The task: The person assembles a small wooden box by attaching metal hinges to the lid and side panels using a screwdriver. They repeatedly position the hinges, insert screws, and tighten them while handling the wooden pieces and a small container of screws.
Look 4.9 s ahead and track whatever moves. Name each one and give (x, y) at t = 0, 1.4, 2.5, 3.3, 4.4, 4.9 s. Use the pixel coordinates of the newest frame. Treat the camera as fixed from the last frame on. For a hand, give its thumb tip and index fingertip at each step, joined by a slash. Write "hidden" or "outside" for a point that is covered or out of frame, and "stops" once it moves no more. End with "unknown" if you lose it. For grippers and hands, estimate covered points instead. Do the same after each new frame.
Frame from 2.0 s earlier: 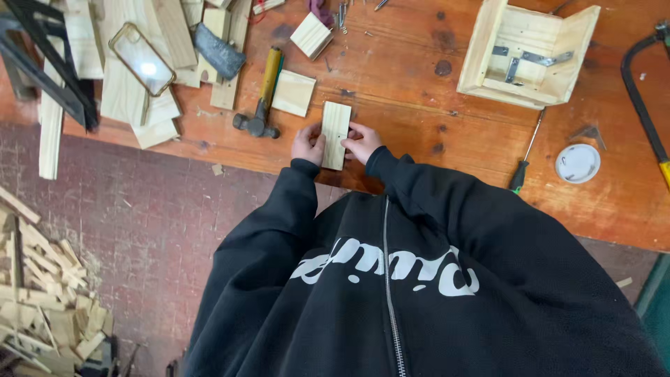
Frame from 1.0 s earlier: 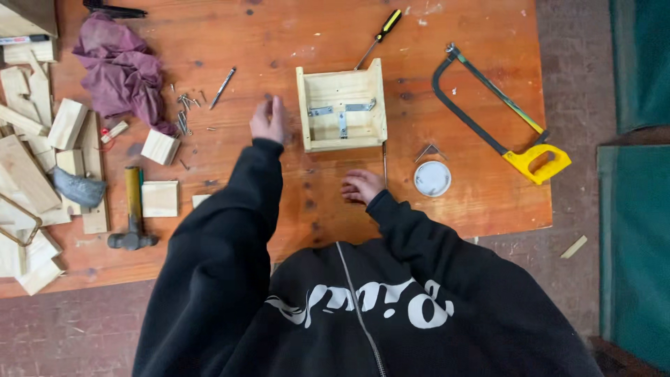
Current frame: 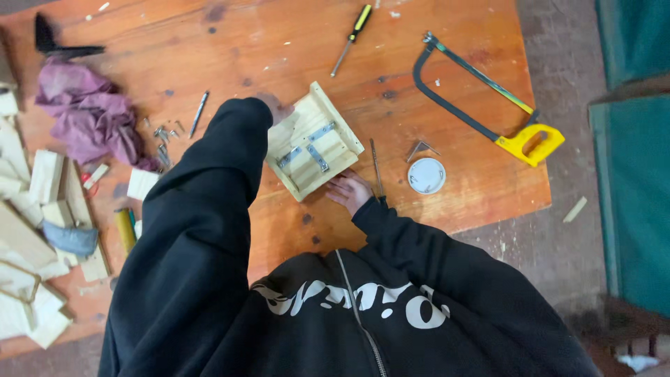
open wooden box with metal brackets: (312, 143) (327, 167) stops
green and black screwdriver: (378, 180) (384, 194) (375, 186) (358, 174) stops
wooden side panel with metal bracket: (284, 178) (365, 144) stops
left hand: (293, 106)/(276, 108) (345, 209)/(332, 192) (360, 210)/(341, 191) (359, 213)/(343, 190) (360, 212)/(341, 183) (360, 213)/(340, 183)
right hand: (338, 178)/(338, 170) (377, 218)/(389, 199) (382, 176)/(386, 184) (354, 175)/(365, 170) (350, 185)/(357, 167) (342, 184)/(366, 169)

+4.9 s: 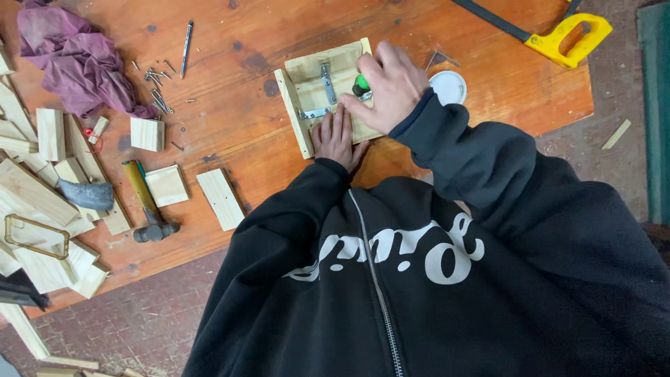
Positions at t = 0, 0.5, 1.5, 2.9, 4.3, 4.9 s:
open wooden box with metal brackets: (330, 97) (330, 97) (330, 97) (337, 98) (337, 99) (344, 99)
green and black screwdriver: (360, 88) (357, 97) (370, 92) (445, 82) (423, 114) (417, 121)
left hand: (371, 141)/(345, 109) (371, 139)/(346, 109) (370, 141)/(347, 110) (350, 112)/(343, 101) (354, 107)/(344, 97) (370, 100)/(364, 106)
right hand: (343, 96)/(370, 73) (354, 76)/(373, 66) (352, 98)/(361, 65) (425, 107)/(429, 103) (394, 135)/(408, 128) (408, 135)/(418, 131)

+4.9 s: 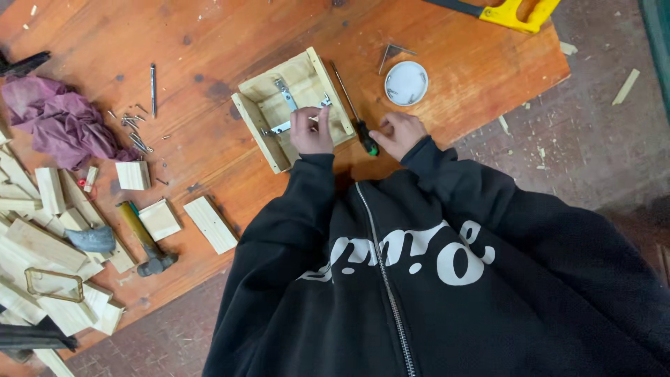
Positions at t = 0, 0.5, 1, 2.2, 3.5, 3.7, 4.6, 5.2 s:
green and black screwdriver: (359, 123) (359, 123) (359, 123) (365, 104) (297, 85) (305, 84) (323, 82) (315, 89)
small metal screw: (314, 118) (370, 136) (408, 106) hidden hidden hidden hidden hidden
left hand: (324, 105)/(320, 112) (376, 139)/(371, 138) (355, 125)/(355, 122) (334, 126)/(317, 113) (346, 129)/(324, 109) stops
right hand: (373, 132)/(383, 125) (374, 143)/(372, 140) (408, 109)/(407, 109) (374, 144)/(362, 114) (323, 65)/(330, 63) (323, 65)/(332, 59) (324, 65)/(344, 65) (319, 78)/(330, 68)

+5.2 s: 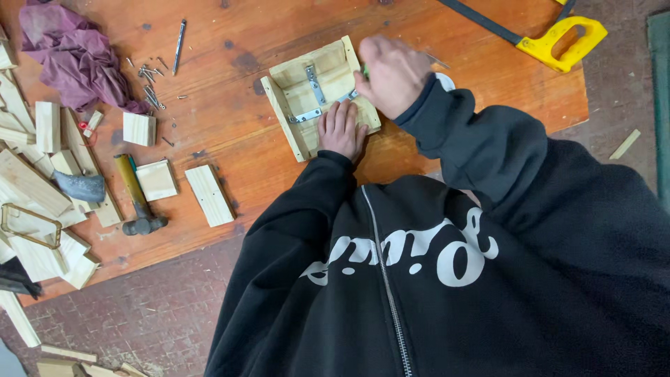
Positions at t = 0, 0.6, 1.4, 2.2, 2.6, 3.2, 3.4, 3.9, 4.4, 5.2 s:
green and black screwdriver: (364, 74) (350, 81) (358, 71) (345, 56) (331, 50) (329, 49) (329, 51) (413, 20) (409, 93) (371, 64)
left hand: (367, 124)/(353, 103) (365, 123)/(353, 106) (364, 122)/(354, 103) (363, 122)/(353, 102) (363, 122)/(352, 102) (363, 123)/(353, 103) (363, 122)/(352, 103) (346, 112)/(344, 97) (347, 96)/(347, 93) (374, 108)/(376, 104)
right hand: (358, 68)/(372, 60) (348, 91)/(349, 92) (345, 72)/(348, 48) (335, 58)/(334, 34) (334, 60)/(320, 31) (329, 52)/(312, 32) (330, 62)/(317, 30) (423, 43)/(448, 31) (403, 120)/(405, 109) (390, 118)/(390, 110)

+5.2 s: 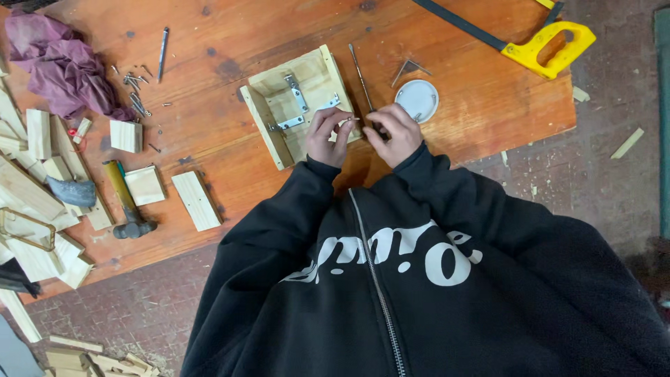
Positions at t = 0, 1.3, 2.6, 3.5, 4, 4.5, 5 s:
open wooden box with metal brackets: (299, 107) (295, 99) (275, 100) stops
green and black screwdriver: (368, 102) (368, 102) (368, 102) (385, 106) (372, 154) (370, 162) (375, 160)
wooden side panel with metal bracket: (337, 82) (325, 72) (299, 150) (304, 132) (302, 148) (302, 149) (309, 149)
left hand: (349, 117)/(351, 113) (338, 140)/(323, 120) (324, 147)/(306, 148) (317, 147)/(306, 147) (320, 159)/(309, 160) (321, 158)/(310, 156) (325, 159)/(315, 156)
right hand: (366, 127)/(366, 118) (334, 92)/(345, 79) (319, 140)/(305, 128) (396, 113)/(388, 99) (384, 153)/(376, 147) (381, 156)/(379, 153) (386, 156)/(388, 146)

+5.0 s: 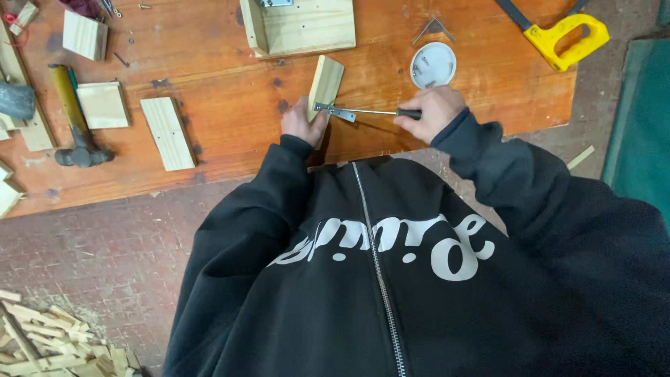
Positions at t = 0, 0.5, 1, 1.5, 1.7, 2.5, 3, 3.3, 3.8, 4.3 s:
green and black screwdriver: (396, 113) (392, 127) (391, 126) (387, 130) (385, 129) (391, 128) stops
right hand: (400, 116)/(402, 106) (393, 128)/(409, 132) (396, 127)/(403, 123) (392, 127)/(404, 126) (391, 131)/(398, 122) (394, 130)/(396, 118) (393, 136)/(394, 120) (389, 135)/(403, 136) (392, 132)/(400, 128) (390, 135)/(394, 127)

